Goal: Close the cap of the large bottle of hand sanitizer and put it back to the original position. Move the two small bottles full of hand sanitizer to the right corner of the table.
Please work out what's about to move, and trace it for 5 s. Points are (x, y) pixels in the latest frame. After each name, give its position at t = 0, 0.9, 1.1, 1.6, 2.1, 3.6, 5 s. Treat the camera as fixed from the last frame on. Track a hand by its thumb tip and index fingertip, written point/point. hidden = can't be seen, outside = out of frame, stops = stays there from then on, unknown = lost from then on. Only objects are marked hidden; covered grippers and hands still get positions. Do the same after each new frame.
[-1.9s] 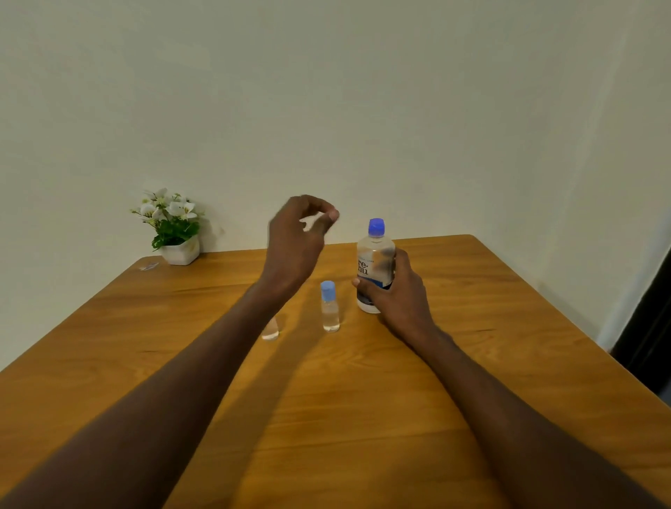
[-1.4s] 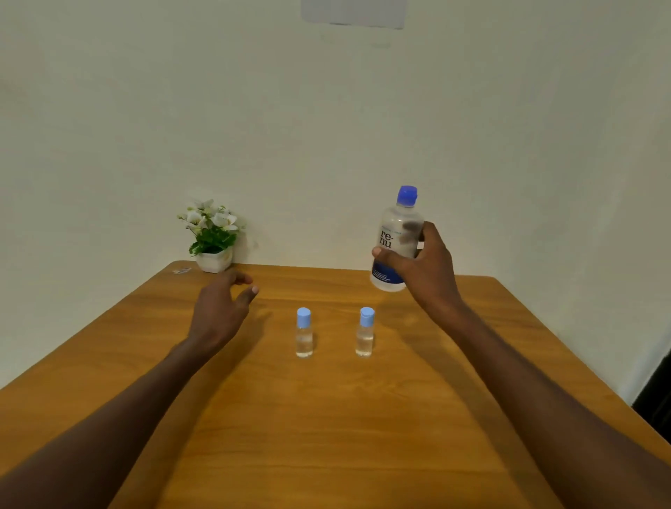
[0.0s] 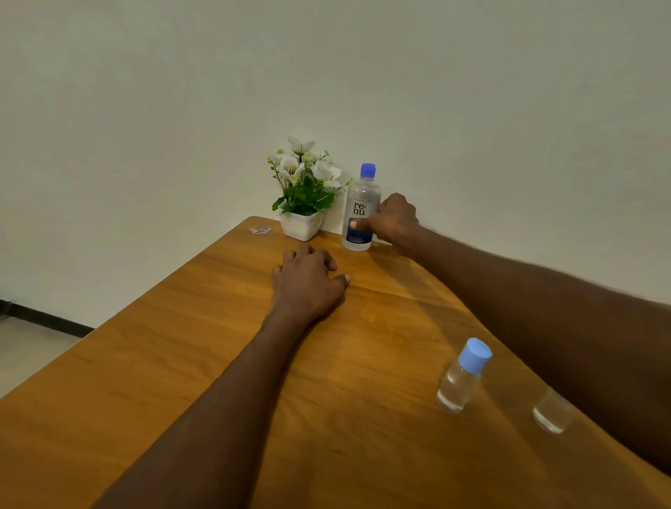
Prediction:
small clear bottle with light blue cap: (557, 408) (557, 408) (557, 408) (557, 408) (593, 402) outside outside
left hand: (349, 273)/(334, 265) (346, 274)/(347, 269) (385, 336)/(389, 335) (555, 492)/(546, 449) (570, 494)/(559, 460) (609, 316)/(589, 303) (617, 324)/(600, 316)
right hand: (350, 222)/(375, 213) (489, 198)/(474, 199) (629, 295)/(605, 290) (551, 409)/(594, 370) (567, 403)/(591, 384) (669, 302)/outside (664, 335)/outside

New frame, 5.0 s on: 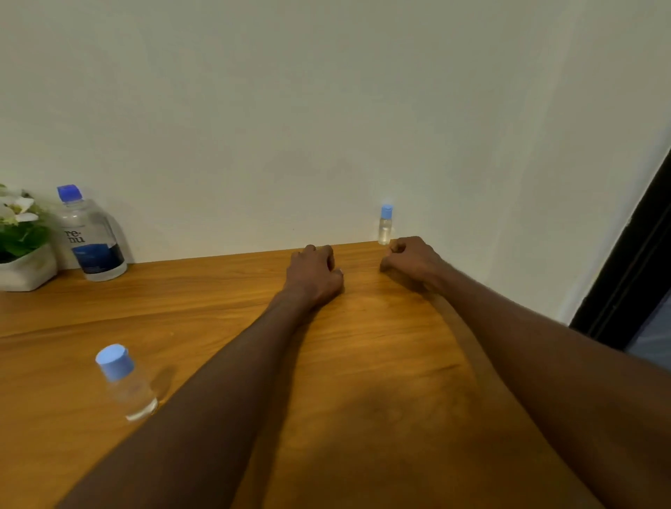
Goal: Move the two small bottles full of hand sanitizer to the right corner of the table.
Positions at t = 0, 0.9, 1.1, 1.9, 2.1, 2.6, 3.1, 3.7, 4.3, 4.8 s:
small clear bottle with light blue cap: (128, 382) (128, 382) (128, 382) (148, 382) (178, 364) (346, 301) (394, 268) (376, 236) (373, 232) (373, 230)
left hand: (342, 270)/(333, 268) (177, 461)/(178, 492) (60, 485)/(60, 435) (89, 443)/(129, 408) (95, 437)/(127, 409) (248, 366)/(256, 335) (302, 297)/(300, 275) (313, 277)/(306, 275) (314, 274)/(306, 274) (313, 271)/(306, 272)
right hand: (380, 266)/(387, 262) (283, 368)/(279, 359) (228, 374)/(243, 364) (122, 410)/(157, 361) (151, 390)/(182, 360) (330, 309)/(338, 306) (385, 275)/(404, 265) (369, 250)/(384, 252) (370, 245)/(385, 247) (367, 244)/(377, 249)

